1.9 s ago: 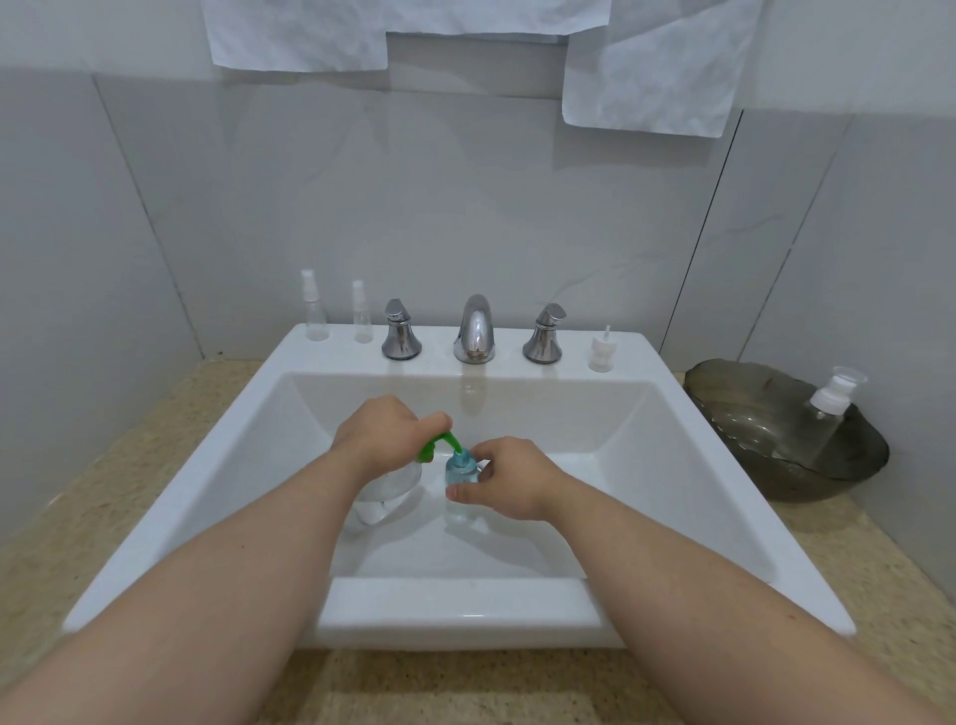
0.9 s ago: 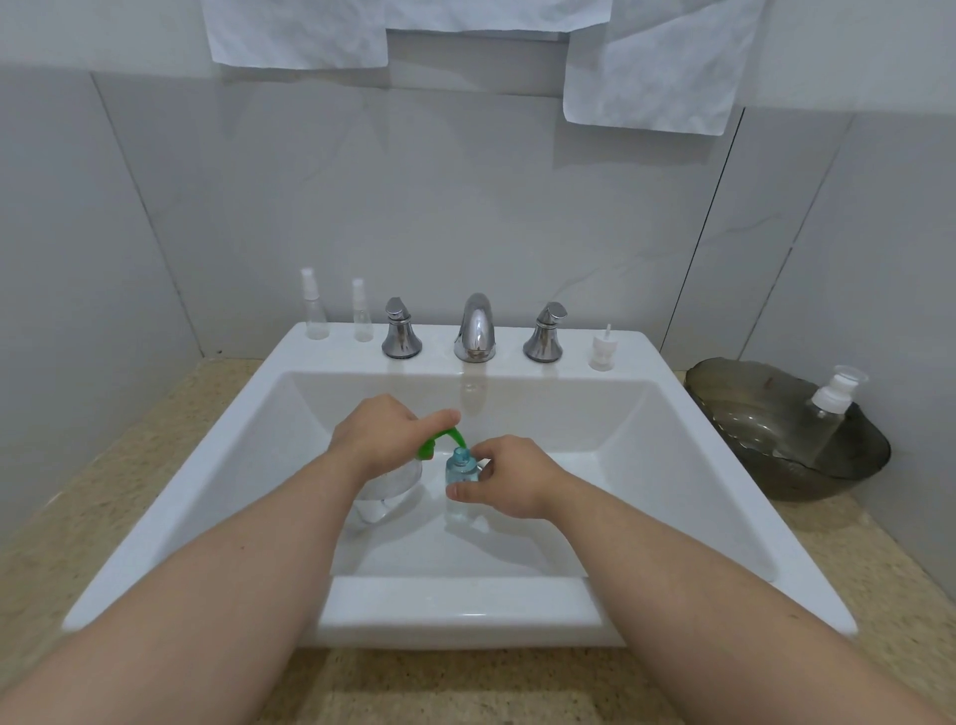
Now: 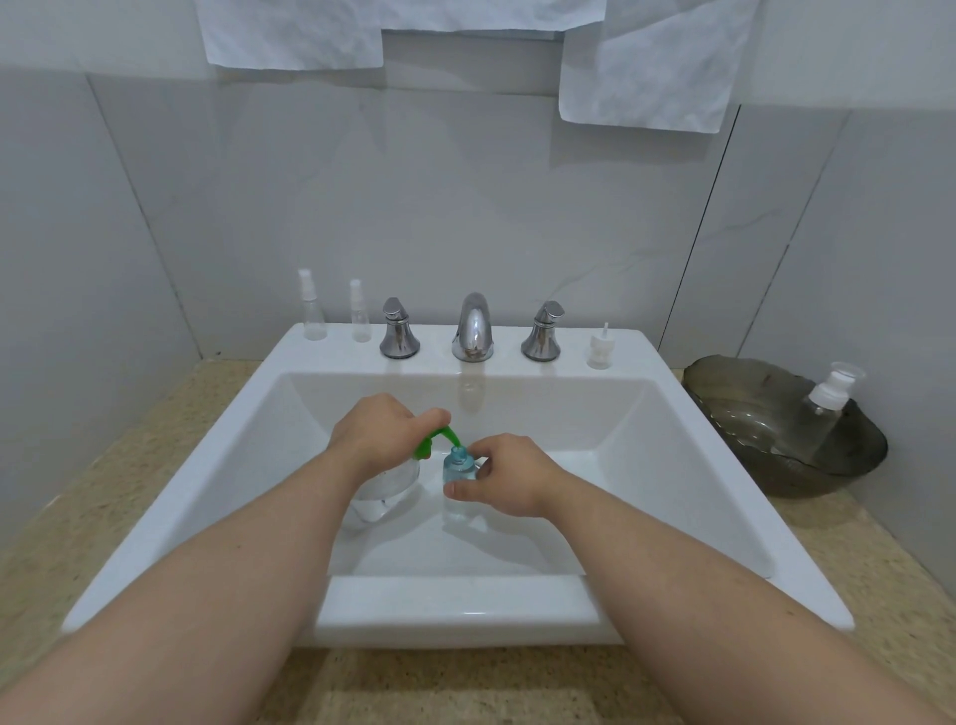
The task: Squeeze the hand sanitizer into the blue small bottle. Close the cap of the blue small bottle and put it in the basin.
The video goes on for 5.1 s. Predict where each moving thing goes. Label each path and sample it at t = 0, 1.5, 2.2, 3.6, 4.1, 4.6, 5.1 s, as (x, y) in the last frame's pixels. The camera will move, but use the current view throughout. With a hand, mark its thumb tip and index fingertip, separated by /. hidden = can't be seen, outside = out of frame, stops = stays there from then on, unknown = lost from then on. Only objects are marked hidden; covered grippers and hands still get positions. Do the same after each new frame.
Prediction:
clear hand sanitizer bottle with green pump: (384, 481) (397, 463) (425, 455) stops
small blue bottle: (460, 471) (484, 459) (580, 450) (590, 466) (589, 462) (586, 467) (580, 466)
white pump cap: (600, 348) (600, 348) (600, 348) (547, 410) (558, 426) (574, 430) (566, 430)
left hand: (442, 411)/(417, 456) (415, 438)/(397, 420) (546, 301)/(558, 270) (567, 410)/(535, 380) (575, 431)/(576, 414) (591, 449)/(583, 412) (574, 443)/(582, 415)
right hand: (447, 481)/(457, 463) (467, 474)/(478, 455) (564, 461)/(574, 438) (577, 478)/(587, 455) (576, 473)/(585, 449) (571, 481)/(587, 473) (565, 478)/(575, 466)

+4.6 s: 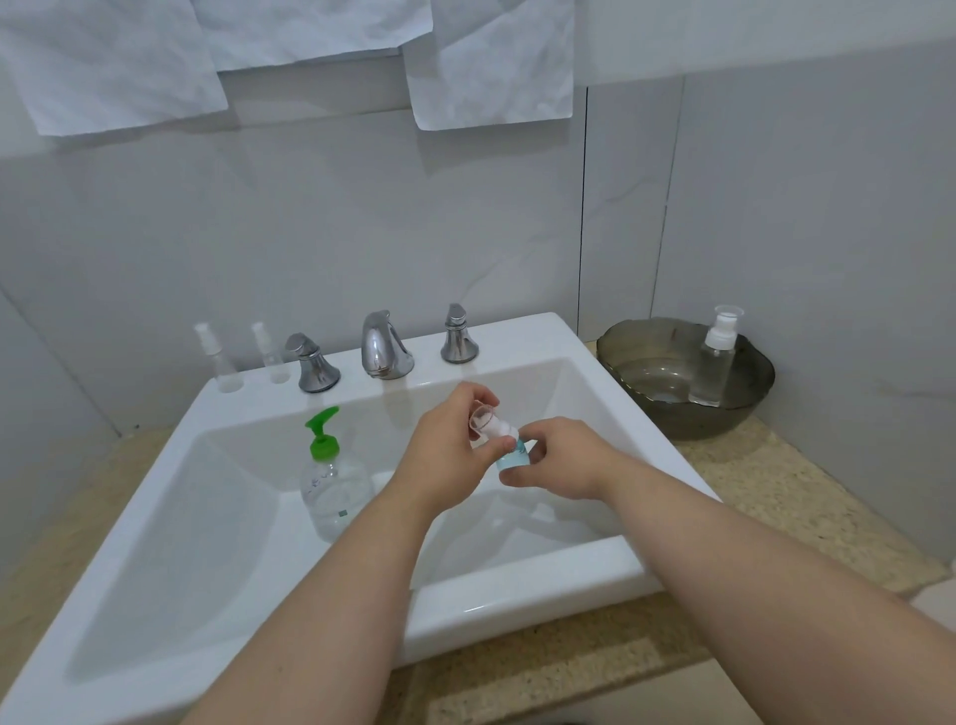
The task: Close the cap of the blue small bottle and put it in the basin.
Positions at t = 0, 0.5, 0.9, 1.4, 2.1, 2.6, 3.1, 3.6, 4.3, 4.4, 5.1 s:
small blue bottle: (514, 456) (507, 457) (506, 459) (506, 457) (507, 455) (504, 461) (503, 459) (505, 484) (606, 333) (612, 339) (646, 372)
white pump cap: (491, 425) (485, 425) (482, 424) (480, 426) (483, 421) (473, 430) (470, 436) (492, 448) (618, 296) (637, 304) (647, 334)
left hand: (511, 439)/(496, 405) (495, 437)/(498, 408) (495, 436)/(500, 394) (503, 428)/(484, 387) (487, 429)/(465, 375) (509, 428)/(479, 400) (484, 427)/(470, 411) (504, 438)/(479, 407) (513, 438)/(499, 452) (516, 442)/(503, 454) (523, 439)/(512, 450)
right hand: (502, 472)/(516, 461) (494, 471)/(503, 457) (492, 469)/(502, 454) (492, 469)/(502, 452) (491, 465)/(503, 450) (491, 470)/(501, 449) (490, 432)/(493, 463) (488, 490)/(504, 477) (609, 321)/(635, 281) (631, 329)/(649, 280) (653, 353)/(654, 329)

